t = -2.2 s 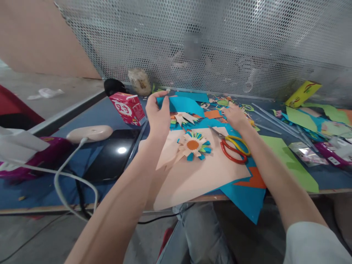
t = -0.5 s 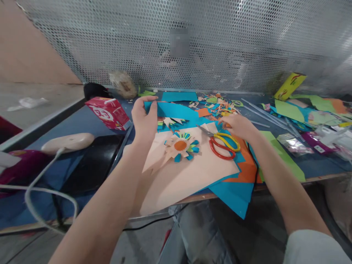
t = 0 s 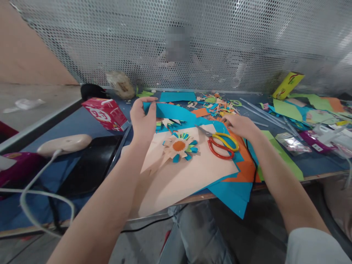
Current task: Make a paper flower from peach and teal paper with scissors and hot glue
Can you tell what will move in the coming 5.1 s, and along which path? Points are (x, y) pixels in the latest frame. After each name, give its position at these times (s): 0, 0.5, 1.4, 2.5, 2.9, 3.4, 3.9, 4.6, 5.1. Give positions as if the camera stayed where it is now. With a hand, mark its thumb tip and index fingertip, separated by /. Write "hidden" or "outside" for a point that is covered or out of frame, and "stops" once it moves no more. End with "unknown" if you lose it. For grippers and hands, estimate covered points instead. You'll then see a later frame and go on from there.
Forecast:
right hand: (229, 125)/(222, 123) (223, 130)/(217, 127) (224, 130)/(217, 130) (219, 124)/(213, 121) (223, 125)/(216, 123) (222, 129)/(216, 128) (223, 127)/(215, 126) (221, 127)/(214, 123) (225, 122)/(220, 122)

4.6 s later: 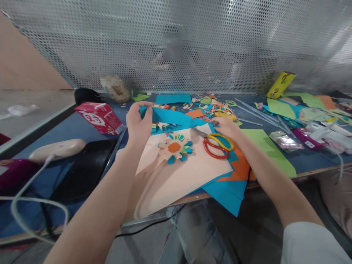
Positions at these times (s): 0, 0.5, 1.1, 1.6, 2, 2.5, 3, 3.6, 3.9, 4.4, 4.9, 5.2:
teal paper strip: (169, 117) (170, 116) (170, 116) (169, 115) (171, 116) (173, 120) (184, 119) (151, 103) (149, 102) (144, 100) (153, 105) (149, 103)
red and yellow scissors: (213, 142) (213, 142) (213, 142) (213, 142) (213, 142) (213, 142) (213, 142) (212, 142) (211, 133) (212, 122) (207, 126) (206, 128)
right hand: (216, 128)/(209, 123) (220, 122)/(215, 123) (220, 127)/(216, 127) (208, 98)/(200, 93) (216, 92)/(212, 87) (191, 124)/(189, 121) (197, 121)/(197, 120) (218, 147)/(218, 143) (209, 135)/(217, 134) (205, 124)/(212, 120) (200, 129)/(208, 123) (200, 130)/(207, 125)

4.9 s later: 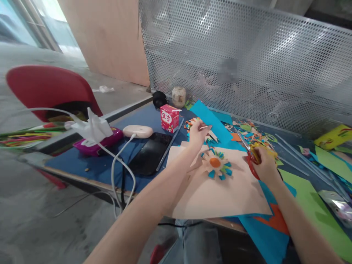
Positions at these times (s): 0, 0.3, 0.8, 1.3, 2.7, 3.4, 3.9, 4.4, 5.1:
teal paper strip: (212, 122) (210, 121) (209, 116) (205, 116) (211, 125) (212, 122) (214, 128) (213, 129) (218, 131)
red and yellow scissors: (252, 155) (250, 157) (252, 157) (247, 159) (247, 161) stops
left hand: (213, 126)/(208, 127) (215, 127)/(207, 129) (215, 129)/(207, 122) (218, 127)/(206, 125) (219, 130)/(213, 123) (217, 128)/(208, 127) (221, 130)/(213, 123) (222, 131)/(215, 125) (224, 133)/(217, 127)
right hand: (244, 156)/(250, 153) (242, 157)/(248, 154) (243, 157)/(247, 157) (240, 161)/(241, 156) (239, 161)/(242, 160) (239, 161)/(244, 162) (239, 161)/(245, 165) (239, 161)/(243, 164) (239, 162)/(240, 162)

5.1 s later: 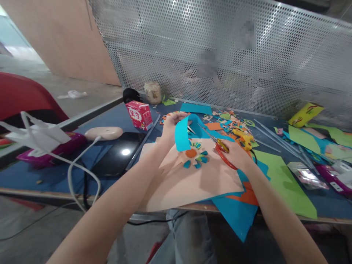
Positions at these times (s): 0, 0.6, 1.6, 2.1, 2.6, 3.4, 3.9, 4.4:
teal paper strip: (189, 121) (188, 121) (191, 122) (191, 122) (190, 121) (188, 119) (196, 133) (197, 118)

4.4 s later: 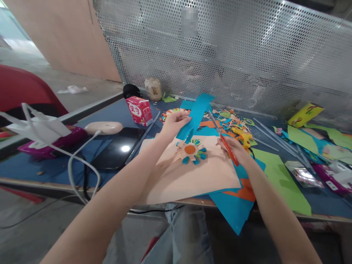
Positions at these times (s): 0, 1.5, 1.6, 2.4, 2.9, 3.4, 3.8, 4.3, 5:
teal paper strip: (196, 115) (203, 110) (204, 110) (206, 114) (188, 97) (189, 94) (187, 95) (209, 121) (209, 123)
red and yellow scissors: (224, 141) (218, 148) (218, 148) (219, 149) (220, 145) (220, 145) (220, 146) (230, 135) (225, 140)
left hand: (194, 118)/(190, 116) (196, 121)/(192, 118) (196, 121)/(192, 118) (196, 123)/(193, 120) (185, 113)/(181, 112) (191, 114)/(185, 112) (191, 114)/(184, 111) (210, 132)/(203, 126) (208, 129)/(200, 126)
right hand: (216, 140)/(218, 146) (212, 151)/(215, 156) unknown

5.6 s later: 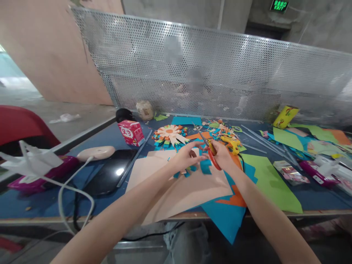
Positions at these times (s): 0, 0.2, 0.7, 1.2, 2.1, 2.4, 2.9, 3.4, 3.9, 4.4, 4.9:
red and yellow scissors: (213, 149) (213, 149) (212, 157) (209, 158) stops
yellow hot glue gun: (232, 143) (232, 143) (232, 143) (232, 143) (234, 137) (221, 129) (214, 131) (213, 132) (213, 131) (214, 131) (224, 139)
small paper cutout: hidden hidden (175, 137) (194, 150) (189, 138) (186, 139) (185, 139) (185, 138) (185, 139) (185, 139) (183, 137)
left hand: (205, 156)/(203, 146) (207, 159)/(205, 150) (181, 136)/(176, 140) (199, 149)/(195, 153) (190, 139)/(188, 139) (191, 140)/(188, 141) (187, 140)/(185, 141) (186, 139)/(185, 141) (188, 139)/(185, 141) (188, 140)/(186, 140) (188, 137)/(184, 137)

